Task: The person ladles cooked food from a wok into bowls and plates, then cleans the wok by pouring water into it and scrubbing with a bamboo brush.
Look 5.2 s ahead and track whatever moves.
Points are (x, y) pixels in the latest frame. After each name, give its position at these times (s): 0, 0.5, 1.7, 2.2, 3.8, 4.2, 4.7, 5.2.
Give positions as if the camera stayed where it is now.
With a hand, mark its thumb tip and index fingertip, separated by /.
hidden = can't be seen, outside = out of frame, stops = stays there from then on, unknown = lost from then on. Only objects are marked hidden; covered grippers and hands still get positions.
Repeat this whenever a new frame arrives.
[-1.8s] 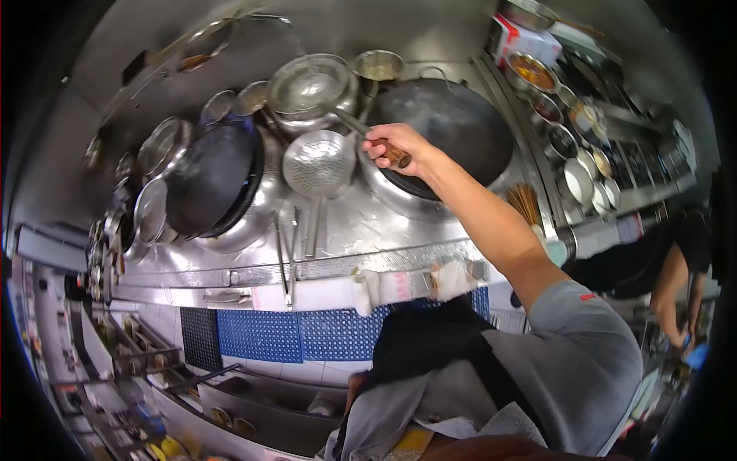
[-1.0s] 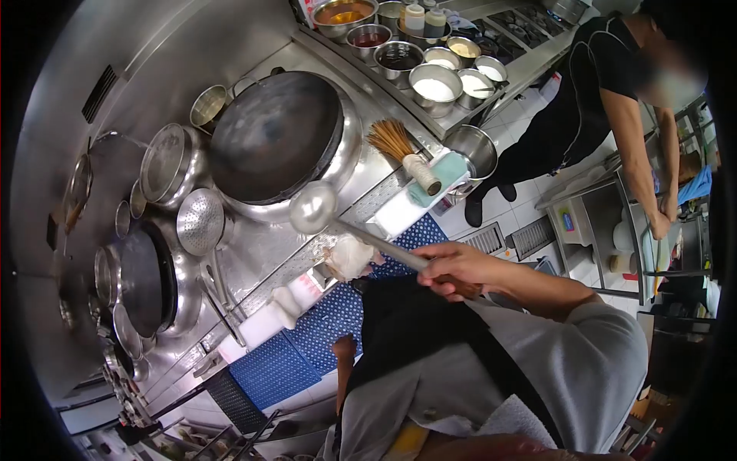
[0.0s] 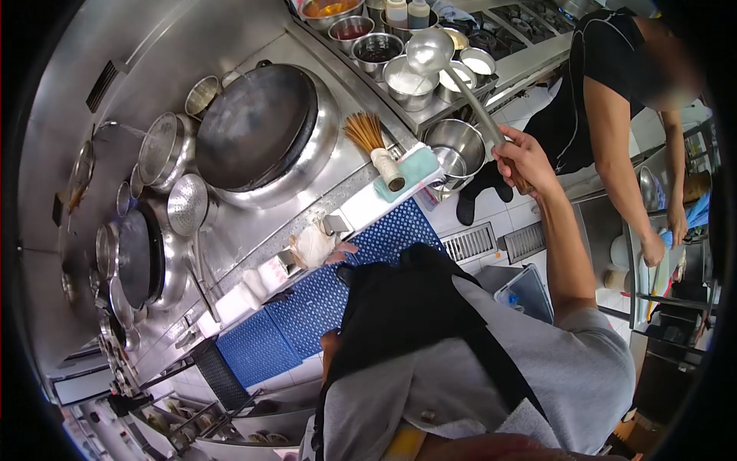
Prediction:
steel ladle with wooden handle: (464, 92) (418, 109) (384, 114) (384, 114) (384, 114) (378, 101) (139, 141) (153, 166)
left hand: (345, 331)/(340, 326) (339, 326)/(334, 323) (337, 349)/(335, 347) (322, 347)/(318, 346) (312, 363)/(316, 364) (320, 340)/(321, 340) (298, 341)/(298, 343) (318, 365)/(313, 360)
right hand: (497, 148)/(488, 135) (484, 174)/(466, 153) (424, 216)/(422, 215) (398, 258)/(396, 257) (450, 170)/(455, 167) (416, 157)/(418, 151) (157, 177)/(157, 176) (156, 193)/(157, 191)

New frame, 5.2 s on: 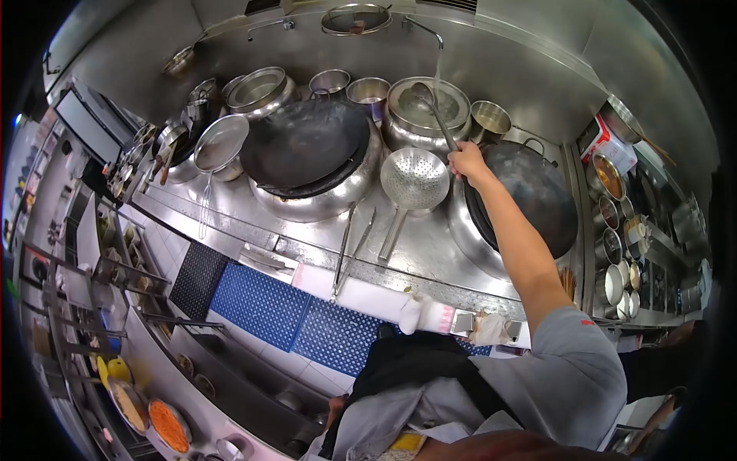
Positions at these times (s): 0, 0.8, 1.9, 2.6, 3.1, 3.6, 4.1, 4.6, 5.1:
steel ladle with wooden handle: (440, 121) (480, 101) (592, 278) (587, 276) hidden hidden hidden hidden hidden
bamboo wok brush: (562, 302) (562, 302) (562, 302) (562, 300) (536, 219) (329, 95) (287, 158) (368, 126) (356, 85)
left hand: (353, 395)/(350, 387) (335, 369)/(329, 364) (379, 379)/(377, 372) (365, 378)/(362, 377) (302, 303)/(301, 300) (274, 186)/(272, 188) stops
right hand: (449, 155)/(450, 154) (488, 149)/(493, 134) (584, 332)/(592, 318) (561, 328)/(570, 319) (546, 269)/(549, 250) (314, 117)/(327, 104) (292, 163)/(289, 147) (353, 126)/(358, 120) (332, 109)/(342, 102)

